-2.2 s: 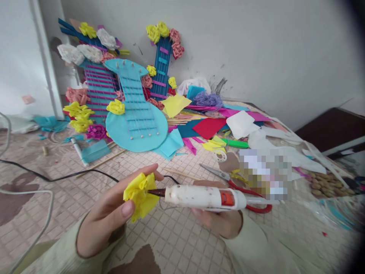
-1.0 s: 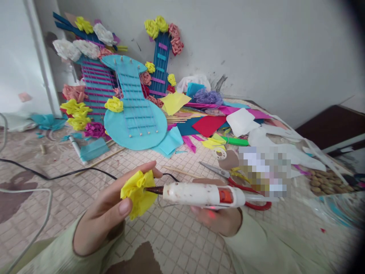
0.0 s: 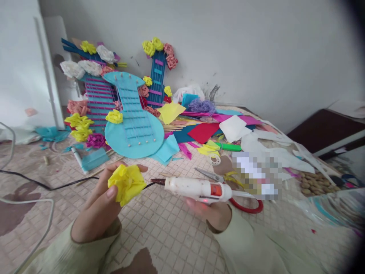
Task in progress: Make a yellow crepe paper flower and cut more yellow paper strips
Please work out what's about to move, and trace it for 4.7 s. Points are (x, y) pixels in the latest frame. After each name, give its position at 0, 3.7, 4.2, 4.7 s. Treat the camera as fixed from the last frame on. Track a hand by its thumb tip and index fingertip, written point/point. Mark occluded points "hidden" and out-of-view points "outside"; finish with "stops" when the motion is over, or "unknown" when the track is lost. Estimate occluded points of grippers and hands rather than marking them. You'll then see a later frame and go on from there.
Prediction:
yellow crepe paper flower: (127, 183) (109, 129) (107, 128) (104, 126)
white hot glue gun: (197, 190) (199, 175) (203, 175) (206, 175)
left hand: (115, 182)/(123, 167) (107, 118)/(107, 117) unknown
right hand: (186, 201)/(188, 205) (192, 182)/(191, 192) unknown

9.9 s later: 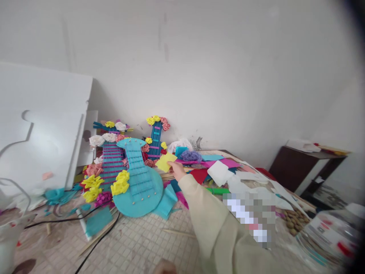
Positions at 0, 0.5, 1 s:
small yellow crepe paper pieces: (166, 162) (163, 242) (163, 267)
right hand: (167, 161)/(166, 162) (174, 244)/(171, 243) (166, 266)/(163, 263)

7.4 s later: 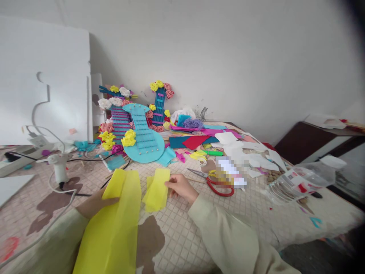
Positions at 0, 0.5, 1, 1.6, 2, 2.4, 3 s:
small yellow crepe paper pieces: (157, 190) (160, 193) (165, 201) stops
large yellow crepe paper sheet: hidden (113, 224) (119, 218) (140, 218) (136, 221) (128, 223) (134, 214)
right hand: (165, 184)/(165, 186) (168, 188)/(168, 189) (142, 199)/(146, 174) (159, 177)/(157, 178) (164, 175)/(165, 179) (151, 191)/(151, 180) (162, 184)/(159, 182)

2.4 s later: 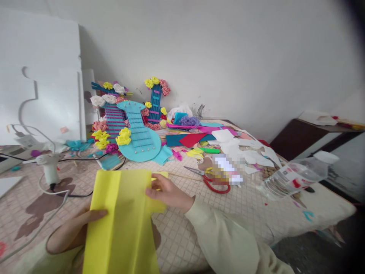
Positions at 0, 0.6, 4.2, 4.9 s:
large yellow crepe paper sheet: (121, 224) (128, 215) (154, 173) (154, 168)
red-handled scissors: (209, 178) (209, 178) (200, 180) (192, 170)
left hand: (114, 209)/(116, 204) (122, 202)/(122, 190) (163, 209)/(164, 195) (167, 184)/(173, 180)
right hand: (146, 191)/(146, 179) (156, 184)/(154, 181) (190, 187)/(196, 188) (177, 171)/(186, 173)

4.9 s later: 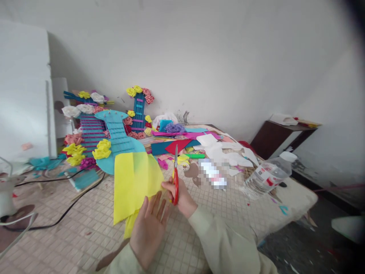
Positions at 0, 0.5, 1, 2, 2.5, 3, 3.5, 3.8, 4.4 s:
large yellow crepe paper sheet: (135, 183) (142, 173) stops
red-handled scissors: (176, 180) (186, 167) (191, 175) (178, 219) stops
left hand: (150, 198)/(157, 194) (156, 175)/(159, 169) (157, 173)/(161, 166) (160, 176)/(166, 169) (160, 176)/(169, 170) (160, 176)/(168, 170) (160, 176)/(167, 169) (160, 177)/(167, 170) (161, 177)/(169, 172)
right hand: (161, 183)/(170, 184) (173, 170)/(181, 170) (184, 172)/(188, 183) (168, 219)/(171, 230) (167, 216)/(171, 228) (166, 216)/(170, 228) (168, 216)/(169, 229) stops

